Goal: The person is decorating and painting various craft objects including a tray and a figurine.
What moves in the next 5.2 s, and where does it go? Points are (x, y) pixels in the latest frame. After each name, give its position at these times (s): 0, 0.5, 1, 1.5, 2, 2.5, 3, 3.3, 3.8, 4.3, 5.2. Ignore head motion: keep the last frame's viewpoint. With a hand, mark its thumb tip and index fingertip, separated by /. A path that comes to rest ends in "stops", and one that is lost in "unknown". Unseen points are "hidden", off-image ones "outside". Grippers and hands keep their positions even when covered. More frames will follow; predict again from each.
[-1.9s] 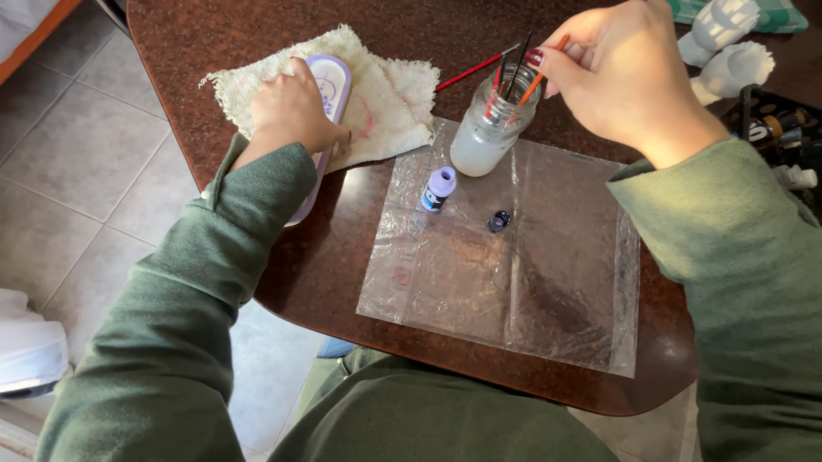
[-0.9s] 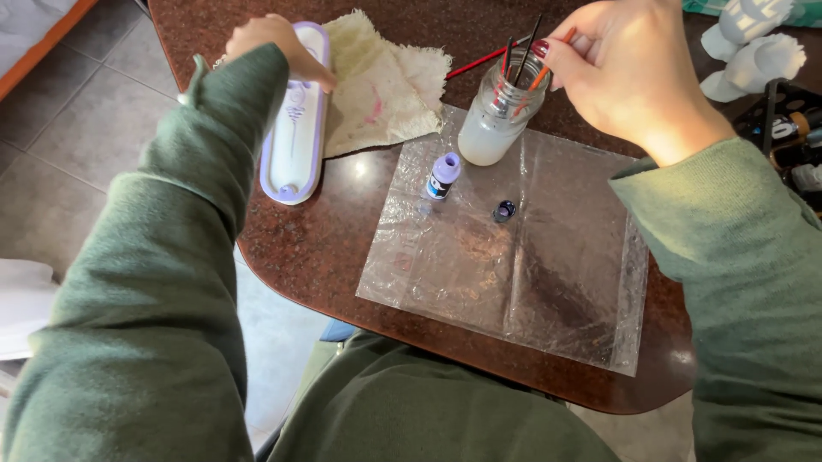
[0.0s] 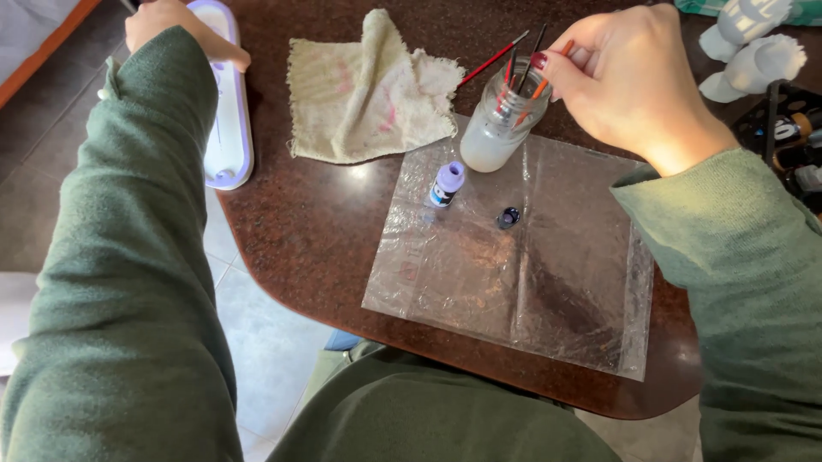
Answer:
white and lavender oval tray: (225, 100) (247, 102) (215, 96) stops
paint-stained cream rag: (367, 95) (367, 95) (359, 95) (346, 202) (341, 210) (332, 220) (326, 218) (335, 225) (329, 233) (340, 235) (348, 235)
orange paintbrush: (539, 89) (546, 88) (537, 78) (538, 84) (557, 74) (628, 45) (411, 243) (409, 271) (521, 248) (437, 264) (517, 261)
left hand: (239, 61)/(175, 33) (260, 69)/(197, 31) (322, 165)/(330, 140) (368, 297)/(382, 261) (324, 328)/(340, 281) (274, 283)/(275, 272) (387, 291)/(390, 250) (382, 282)/(376, 284) (322, 318)/(327, 315) (364, 332)/(350, 272) (367, 332)/(348, 268)
right hand: (548, 59)/(555, 68) (553, 55)/(553, 65) (543, 47)/(552, 56) (543, 56)/(547, 67) (586, 34)/(583, 50) outside/(738, 29) (440, 222)/(427, 227) (448, 243)/(437, 247) (478, 267)/(473, 262) (396, 288)/(397, 284) (526, 252)/(498, 261)

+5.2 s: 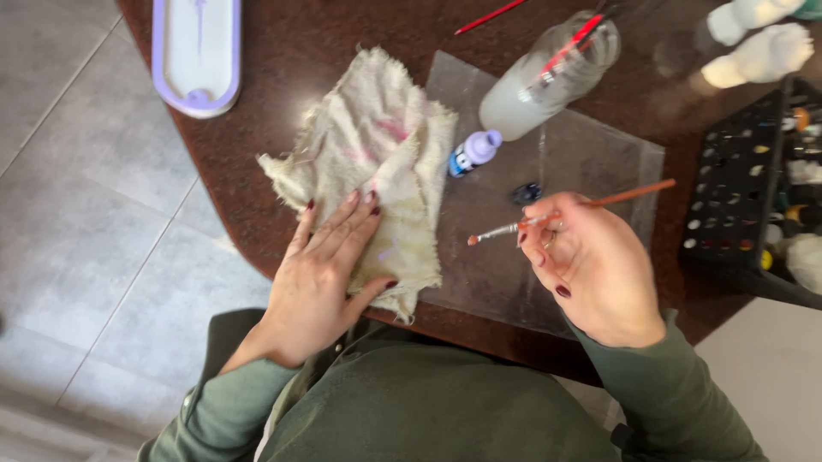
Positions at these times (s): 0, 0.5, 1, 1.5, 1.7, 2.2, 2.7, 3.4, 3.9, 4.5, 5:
orange paintbrush: (565, 213) (656, 13) (589, 64) (628, 33) (690, 2) (469, 218) (470, 213) (468, 271) (455, 273) (474, 249) (497, 263)
left hand: (389, 283)/(373, 214) (390, 284)/(374, 220) (390, 283)/(374, 218) (391, 284)/(373, 219) (390, 286)/(370, 214) (393, 290)/(351, 194) stops
right hand: (577, 204)/(544, 213) outside (616, 26)/(612, 25) outside outside/(763, 20) (510, 197)/(505, 200) (458, 215)/(478, 204) (439, 281)/(442, 268) (467, 265)/(456, 258) (479, 250)/(497, 235) (482, 256)/(504, 246)

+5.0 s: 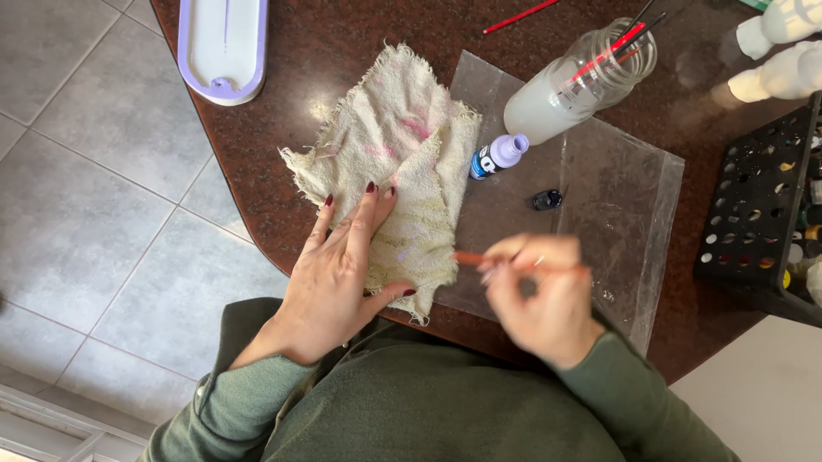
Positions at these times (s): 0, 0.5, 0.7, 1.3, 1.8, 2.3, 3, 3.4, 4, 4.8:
paint-stained cream rag: (392, 173) (392, 173) (392, 173) (385, 159) (373, 106) (371, 79) stops
orange paintbrush: (514, 264) (563, 236) (563, 239) (547, 274) (523, 283) (530, 291) stops
lavender paint bottle: (498, 155) (498, 155) (498, 155) (498, 155) (498, 155) (498, 155) (533, 198) (534, 221) (508, 230) (820, 204)
small black bottle cap: (546, 200) (546, 200) (546, 200) (546, 200) (546, 200) (546, 200) (565, 197) (556, 222) (550, 229) outside
left hand: (410, 293)/(369, 190) (408, 290)/(366, 190) (408, 290)/(366, 190) (387, 263)/(373, 167) (373, 190)/(374, 115) (486, 185)/(484, 113) (520, 219)/(541, 175) (504, 229)/(540, 195) (489, 246)/(517, 209) (506, 218)/(534, 197)
right hand: (499, 257)/(523, 248) (600, 226)/(599, 226) (598, 231)/(593, 232) (595, 296)/(596, 283) (535, 337)/(524, 311) (542, 229)/(565, 183) (569, 211)/(574, 185) (555, 230)/(549, 231) (558, 236)/(558, 234) outside

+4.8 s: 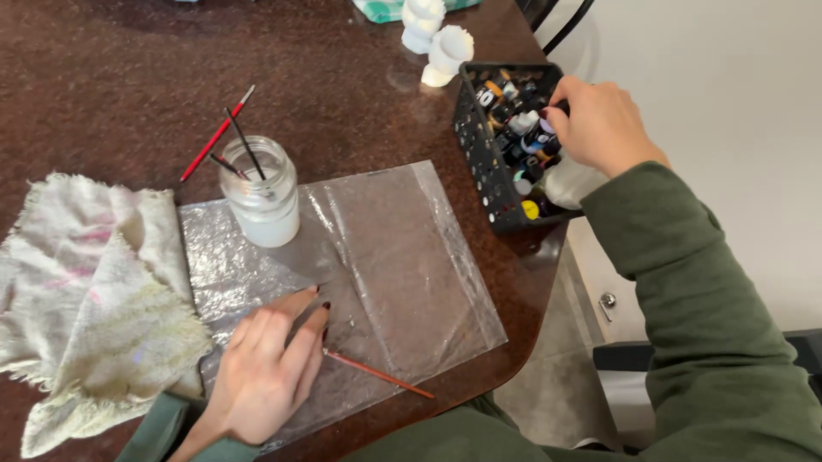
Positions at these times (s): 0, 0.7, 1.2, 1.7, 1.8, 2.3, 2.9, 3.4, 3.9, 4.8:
orange paintbrush: (378, 373) (378, 373) (378, 373) (378, 373) (378, 373) (396, 369) (386, 364) stops
red flat paintbrush: (217, 133) (217, 133) (217, 133) (217, 133) (217, 133) (217, 133) (244, 146) (338, 119) (571, 288) outside
white flower-crowned bust figurine: (447, 55) (460, 56) (414, 82) (365, 333) (362, 332) (360, 306) (360, 306) (376, 292) (340, 355) outside
left hand: (317, 343)/(323, 312) (321, 358)/(325, 321) (323, 352)/(324, 318) (314, 347)/(314, 317) (315, 349)/(315, 319) (352, 377)/(349, 371) (318, 343)/(311, 337) (384, 337)/(364, 242) (357, 392)/(338, 305) outside/(177, 427)
right hand: (544, 113)/(554, 105) (453, 26)/(490, 6) (423, 104)/(425, 43) (388, 325)/(353, 337) (377, 334)/(355, 338) (425, 261)/(339, 277) (267, 136)/(262, 129) (359, 129)/(362, 105) (566, 263)/(563, 253) outside

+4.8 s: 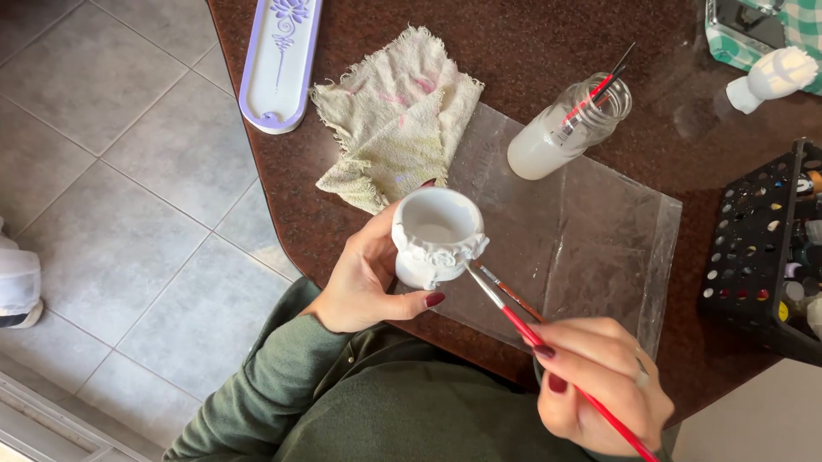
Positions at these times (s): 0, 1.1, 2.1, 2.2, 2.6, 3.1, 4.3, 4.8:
red flat paintbrush: (565, 370) (594, 365) (624, 346) (614, 350) (688, 334) (592, 260) (580, 252) (569, 255)
white flower-crowned bust figurine: (437, 239) (444, 242) (441, 240) (440, 240) (442, 248) (462, 269) stops
left hand: (431, 299)/(434, 193) (430, 306)/(438, 199) (428, 304)/(435, 199) (427, 304)/(435, 200) (425, 309)/(442, 213) (433, 328)/(467, 236) (432, 326)/(463, 237) (435, 329)/(469, 240)
right hand: (548, 354)/(560, 340) (576, 355)/(579, 339) (592, 347)/(588, 327) (585, 344)/(581, 322) (673, 353)/(660, 325) (525, 298)/(512, 275) (512, 299)/(510, 275) (503, 297)/(500, 279)

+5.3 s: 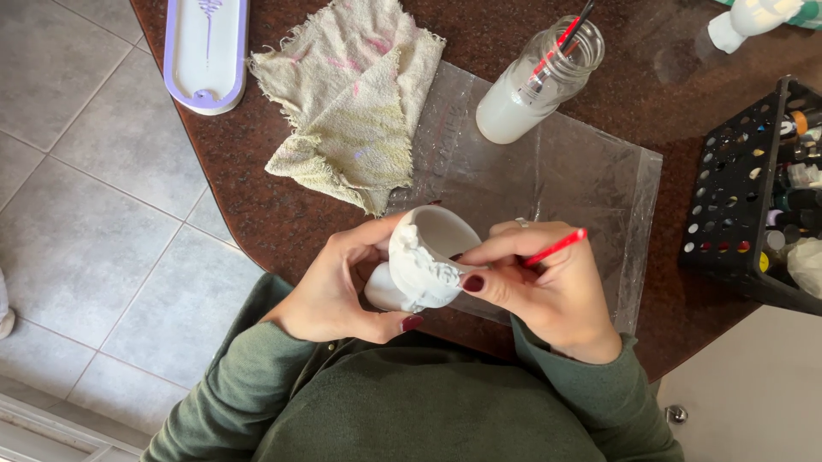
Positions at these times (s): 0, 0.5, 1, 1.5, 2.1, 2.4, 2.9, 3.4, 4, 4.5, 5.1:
red flat paintbrush: (539, 254) (507, 333) (508, 335) (635, 363) (615, 371) (566, 370) (560, 368) (536, 365) (493, 379) (576, 328) (469, 356)
white flower-crowned bust figurine: (425, 259) (426, 257) (433, 255) (427, 249) (428, 253) (427, 251) (431, 249) (424, 240) (428, 235) (401, 233) (388, 213)
left hand: (408, 324)/(431, 219) (408, 321)/(425, 218) (434, 320)/(421, 202) (433, 310)/(401, 194) (432, 309)/(396, 200) (433, 311)/(395, 198) (438, 300)/(395, 203) (439, 292)/(386, 189) (451, 289)/(393, 181) (375, 240)/(417, 185) (350, 229)/(354, 164)
right hand: (469, 280)/(466, 263) (462, 304)/(468, 262) (461, 323)/(474, 263) (749, 434)/(619, 329) (738, 427)/(596, 337) (570, 389)/(570, 364) (527, 354)/(550, 365) (532, 395)/(521, 349) (504, 426)/(464, 341) (571, 346)/(568, 297) (450, 315)/(439, 303)

